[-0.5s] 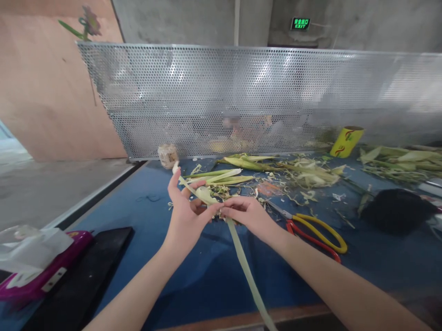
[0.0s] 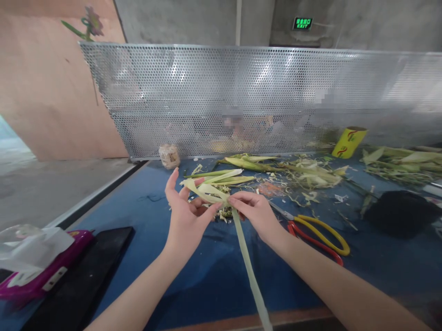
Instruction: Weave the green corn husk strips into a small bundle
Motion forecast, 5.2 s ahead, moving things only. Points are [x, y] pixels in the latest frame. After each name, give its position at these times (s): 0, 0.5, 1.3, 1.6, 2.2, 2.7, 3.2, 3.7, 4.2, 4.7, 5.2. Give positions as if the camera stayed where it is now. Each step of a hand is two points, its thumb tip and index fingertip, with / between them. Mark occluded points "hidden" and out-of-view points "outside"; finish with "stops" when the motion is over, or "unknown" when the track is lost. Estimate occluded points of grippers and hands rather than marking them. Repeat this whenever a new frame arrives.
pale green corn husk weaving: [225, 200] [227, 197] [226, 198] [226, 197] [228, 198] [229, 203] [229, 205] [236, 219] [222, 205] [220, 203] [227, 202]
left hand: [222, 202]/[183, 170] [215, 197]/[189, 180] [226, 204]/[209, 187] [233, 215]/[214, 191] [231, 206]/[205, 183] [225, 204]/[198, 180] [226, 205]/[196, 175] [236, 215]/[214, 180] [218, 196]/[197, 174] [206, 192]/[195, 180] [210, 191]/[190, 169]
right hand: [228, 198]/[227, 203] [230, 195]/[229, 200] [229, 199]/[231, 201] [229, 197]/[232, 200] [230, 200]/[231, 201] [237, 199]/[241, 208] [234, 197]/[233, 203] [245, 191]/[245, 195] [228, 209]/[218, 208] [226, 204]/[221, 205] [233, 204]/[231, 203]

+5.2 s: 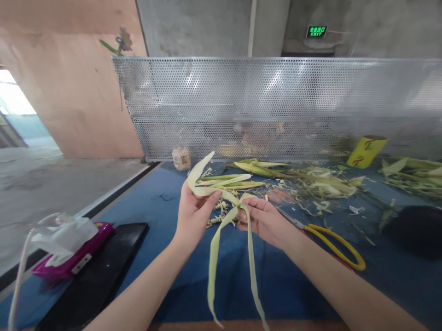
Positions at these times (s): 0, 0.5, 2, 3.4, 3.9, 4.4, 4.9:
left hand: [223, 193]/[205, 172] [219, 198]/[227, 207] [230, 200]/[219, 180] [222, 197]/[209, 187] [226, 199]/[212, 193] [230, 204]/[211, 183] [237, 212]/[228, 202]
right hand: [244, 207]/[242, 206] [241, 204]/[240, 205] [236, 209]/[234, 215] [240, 200]/[240, 205] [236, 205]/[235, 210] [235, 207]/[236, 213] [236, 205]/[237, 209]

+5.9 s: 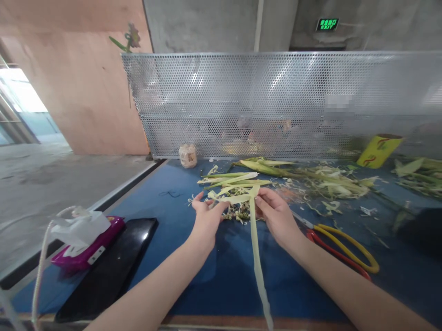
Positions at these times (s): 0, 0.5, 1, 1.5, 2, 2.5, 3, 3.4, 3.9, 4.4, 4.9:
pale green corn husk weaving: [251, 196] [263, 186] [268, 181] [263, 201] [273, 192] [266, 202] [249, 199] [248, 203] [237, 194] [243, 200] [245, 199]
left hand: [229, 200]/[206, 191] [223, 195]/[224, 194] [220, 200]/[211, 194] [235, 199]/[237, 198] [235, 203]/[234, 198] [236, 200]/[231, 185] [245, 200]/[218, 173] [248, 205]/[223, 172] [238, 196]/[219, 175] [240, 197]/[221, 179] [243, 201]/[223, 179]
right hand: [253, 197]/[253, 197] [266, 185]/[264, 183] [271, 182]/[268, 184] [265, 200]/[259, 199] [271, 192]/[266, 190] [263, 202]/[258, 198] [250, 200]/[255, 206] [248, 203]/[256, 207] [251, 217]/[243, 216] [251, 209]/[252, 209] [249, 197]/[252, 192]

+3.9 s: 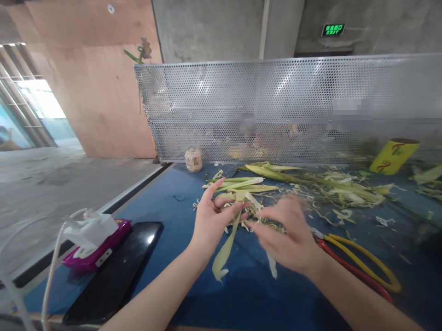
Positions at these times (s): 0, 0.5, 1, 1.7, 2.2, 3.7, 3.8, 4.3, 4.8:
pale green corn husk weaving: [243, 200] [250, 207] [251, 206] [251, 208] [250, 206] [242, 208] [242, 209] [242, 211] [243, 215]
left hand: [245, 203]/[225, 180] [246, 203]/[227, 184] [249, 207]/[229, 185] [249, 206]/[234, 187] [245, 205]/[231, 187] [236, 204]/[229, 185] [236, 205]/[229, 185] [239, 209]/[233, 188] [247, 215]/[239, 192]
right hand: [258, 224]/[249, 224] [257, 217]/[259, 217] [256, 204]/[259, 199] [252, 210]/[255, 208] [255, 208]/[260, 210] [255, 220]/[252, 224] [260, 219]/[251, 220] [257, 228]/[254, 234] [250, 233]/[247, 231]

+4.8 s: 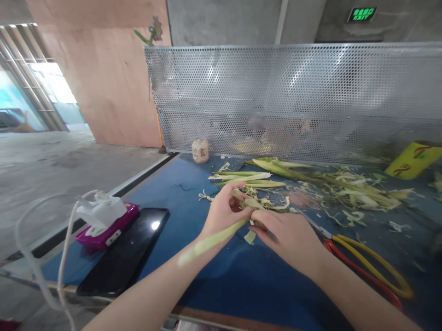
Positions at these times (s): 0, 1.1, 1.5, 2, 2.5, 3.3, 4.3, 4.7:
pale green corn husk weaving: [250, 208] [262, 209] [264, 209] [260, 213] [258, 208] stops
left hand: [254, 208]/[247, 185] [268, 220]/[256, 189] [264, 211]/[255, 189] [260, 225]/[256, 192] [259, 220]/[250, 187] [261, 213]/[256, 188] [259, 201]/[233, 172] [260, 204]/[243, 172]
right hand: [256, 227]/[253, 224] [259, 210]/[271, 209] [264, 210]/[271, 209] [261, 216]/[263, 206] [265, 220]/[257, 199] [263, 214]/[255, 199] [263, 206]/[264, 197] [264, 206]/[265, 197]

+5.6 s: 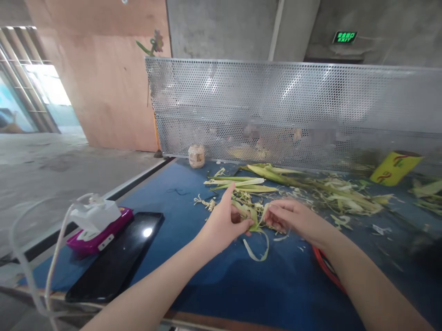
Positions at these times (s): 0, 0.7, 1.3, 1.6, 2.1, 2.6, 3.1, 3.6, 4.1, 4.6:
pale green corn husk weaving: [253, 219] [248, 230] [259, 232] [252, 231] [251, 224] [256, 227] [258, 226] [251, 225] stops
left hand: [254, 223]/[233, 182] [265, 236]/[235, 193] [266, 250]/[240, 202] [261, 242]/[230, 200] [262, 231]/[232, 192] [262, 226]/[235, 193] [261, 227]/[232, 194] [254, 219]/[235, 191] [252, 215]/[239, 191] [252, 220]/[247, 196]
right hand: [266, 204]/[267, 220] [251, 228]/[245, 222] [258, 213]/[260, 218] [252, 223]/[246, 212] [254, 222]/[248, 198] [262, 216]/[251, 194] [290, 190]/[282, 180] [260, 224]/[257, 223] [259, 223]/[260, 226] [261, 226]/[266, 233]

